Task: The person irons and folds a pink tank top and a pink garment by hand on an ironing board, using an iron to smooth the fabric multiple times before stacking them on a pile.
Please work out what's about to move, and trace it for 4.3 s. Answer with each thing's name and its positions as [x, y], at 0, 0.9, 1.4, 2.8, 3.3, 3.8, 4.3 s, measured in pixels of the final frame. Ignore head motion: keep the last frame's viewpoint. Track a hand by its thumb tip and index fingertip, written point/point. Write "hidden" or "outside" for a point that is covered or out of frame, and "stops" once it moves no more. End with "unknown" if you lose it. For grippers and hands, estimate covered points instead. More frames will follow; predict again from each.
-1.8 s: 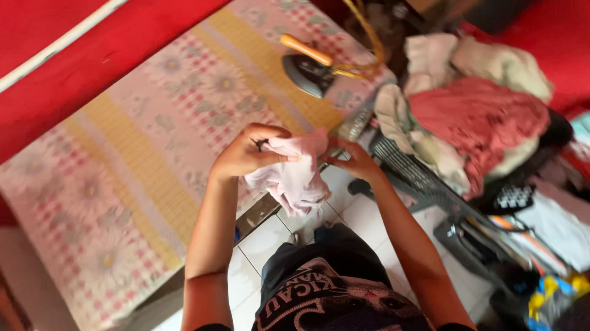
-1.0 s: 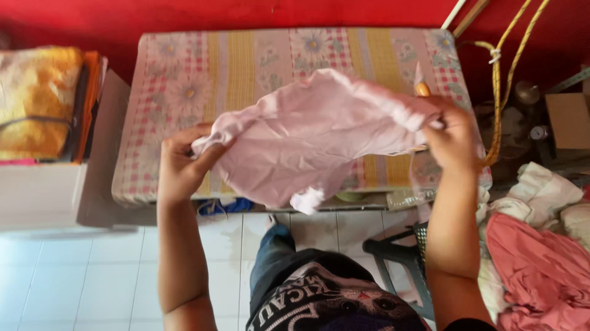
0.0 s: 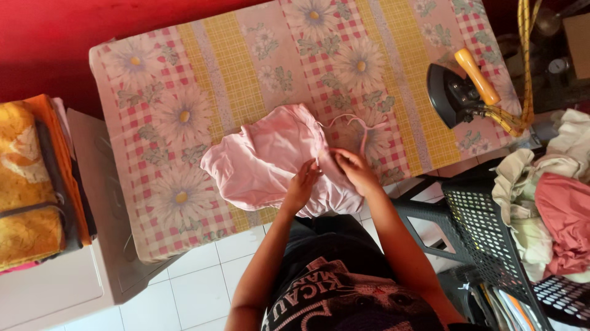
light pink drawstring pants: [281, 161] [292, 175] [320, 186] [502, 237] [497, 264] [492, 272] [507, 262]
left hand: [315, 169]/[316, 160] [323, 180]/[323, 179] [308, 205]/[318, 188] [441, 255]/[450, 231] [425, 267]/[442, 249] [438, 279]/[445, 267] [452, 278]/[451, 269]
right hand: [338, 153]/[335, 150] [352, 177]/[363, 162] [375, 196]/[362, 184] outside [582, 249]/[568, 234] [556, 236]/[556, 227] [578, 225]/[581, 215]

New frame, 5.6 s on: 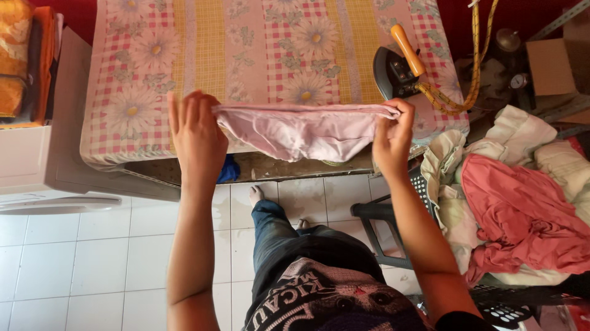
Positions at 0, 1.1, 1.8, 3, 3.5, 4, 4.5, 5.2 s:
light pink drawstring pants: [306, 131] [281, 92] [254, 60] [245, 85] [241, 86] [243, 81] [253, 83] [261, 100]
left hand: [212, 119]/[217, 103] outside [129, 65]/[148, 66] [161, 75]/[119, 60] [325, 55]/[323, 51] [341, 40]/[342, 40] [352, 44]/[356, 42] [280, 59]/[270, 51]
right hand: [379, 114]/[386, 105] [355, 153]/[358, 145] [348, 70]/[342, 61] [332, 63]/[342, 56] [329, 95]/[323, 91] [342, 78]/[345, 81] [356, 61]/[363, 61] [318, 61]/[323, 44]

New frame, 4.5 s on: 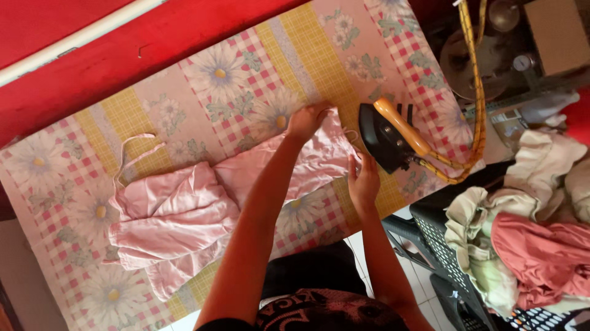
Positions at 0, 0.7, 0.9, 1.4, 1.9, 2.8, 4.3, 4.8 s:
light pink drawstring pants: [226, 191] [240, 200] [219, 205] [229, 204] stops
black iron with orange handle: [391, 134] [391, 134] [391, 134] [388, 160] [387, 166] [299, 179] [280, 200] [259, 171]
left hand: [330, 111]/[334, 104] [248, 165]/[232, 155] [252, 165]/[227, 152] [313, 183]/[306, 158] [340, 145]/[330, 120] [195, 228]/[189, 213] [209, 227]/[196, 214] [205, 228]/[187, 215]
right hand: [349, 155]/[356, 150] [299, 158]/[299, 136] [315, 156]/[316, 142] [382, 145]/[397, 133] [381, 153]/[412, 127] [299, 175]/[298, 155] [272, 204]/[270, 192] [244, 163]/[248, 151]

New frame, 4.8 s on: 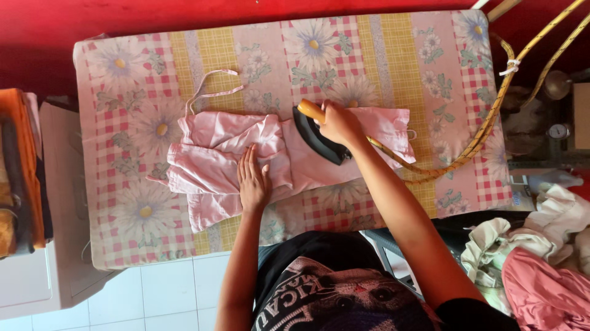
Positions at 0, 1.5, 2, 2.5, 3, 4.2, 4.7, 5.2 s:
light pink drawstring pants: [284, 158] [284, 158] [284, 158] [262, 143] [271, 139] [282, 133] [305, 126] [305, 126]
black iron with orange handle: [323, 131] [387, 152] [388, 154] [392, 145] [397, 138] [391, 138] [397, 127] [378, 138]
left hand: [267, 165]/[253, 147] [272, 162]/[257, 145] [315, 125]/[313, 113] [402, 98]/[408, 100] [419, 79]/[421, 80] [400, 99]/[397, 94] [403, 46]/[401, 52] [332, 105]/[330, 96]
right hand: [319, 117]/[325, 108] [393, 143]/[407, 134] [395, 146]/[408, 139] [394, 145]/[409, 132] [399, 139]/[417, 127] [398, 139]/[411, 125] [404, 121]/[415, 115] [384, 135]/[394, 122]

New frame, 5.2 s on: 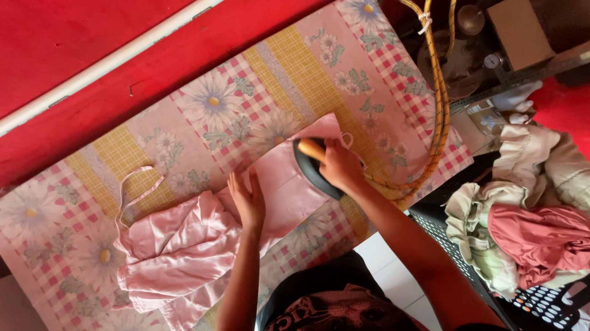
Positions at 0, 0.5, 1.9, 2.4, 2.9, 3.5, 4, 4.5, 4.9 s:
light pink drawstring pants: [228, 219] [228, 219] [204, 266] [208, 253] [219, 234] [231, 230] [231, 230] [237, 222] [228, 235]
black iron with orange handle: [320, 165] [321, 169] [236, 206] [265, 239] [257, 234] [256, 164] [256, 117] [264, 112] [264, 112]
left hand: [252, 167]/[247, 159] [243, 208]/[233, 199] [188, 281]/[177, 272] [174, 287]/[172, 281] [180, 269]/[174, 255] [198, 268]/[175, 263] [192, 270]/[170, 266] [158, 275]/[143, 283] [211, 267]/[204, 257]
right hand: [324, 161]/[329, 144] [324, 167]/[324, 155] [230, 204]/[222, 190] [262, 256]/[247, 242] [249, 248]/[238, 243] [245, 154]/[239, 149] [237, 120]/[217, 94] [176, 301]/[139, 283] [199, 250]/[200, 210]

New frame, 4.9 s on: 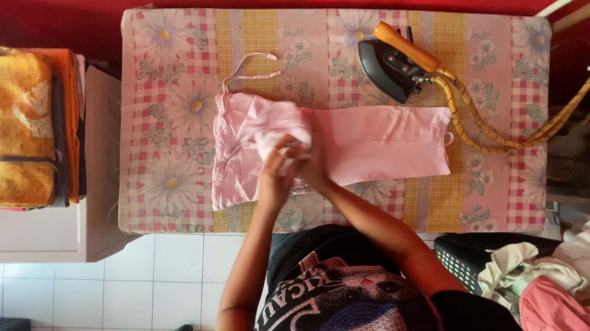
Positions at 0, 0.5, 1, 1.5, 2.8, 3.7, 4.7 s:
light pink drawstring pants: [318, 147] [323, 160] [325, 161] [321, 158] [329, 157] [323, 152] [327, 158]
left hand: [301, 160]/[301, 149] [277, 163]/[263, 144] [274, 167]/[262, 148] [273, 166]/[263, 148] [299, 120]/[299, 110] [425, 138]/[422, 124] [402, 144]/[426, 131]
right hand: [285, 146]/[310, 111] [428, 163]/[444, 162] [414, 154]/[424, 151] [426, 173]/[432, 173] [418, 175]/[468, 139] [448, 170]/[458, 161] [452, 164]/[472, 157]

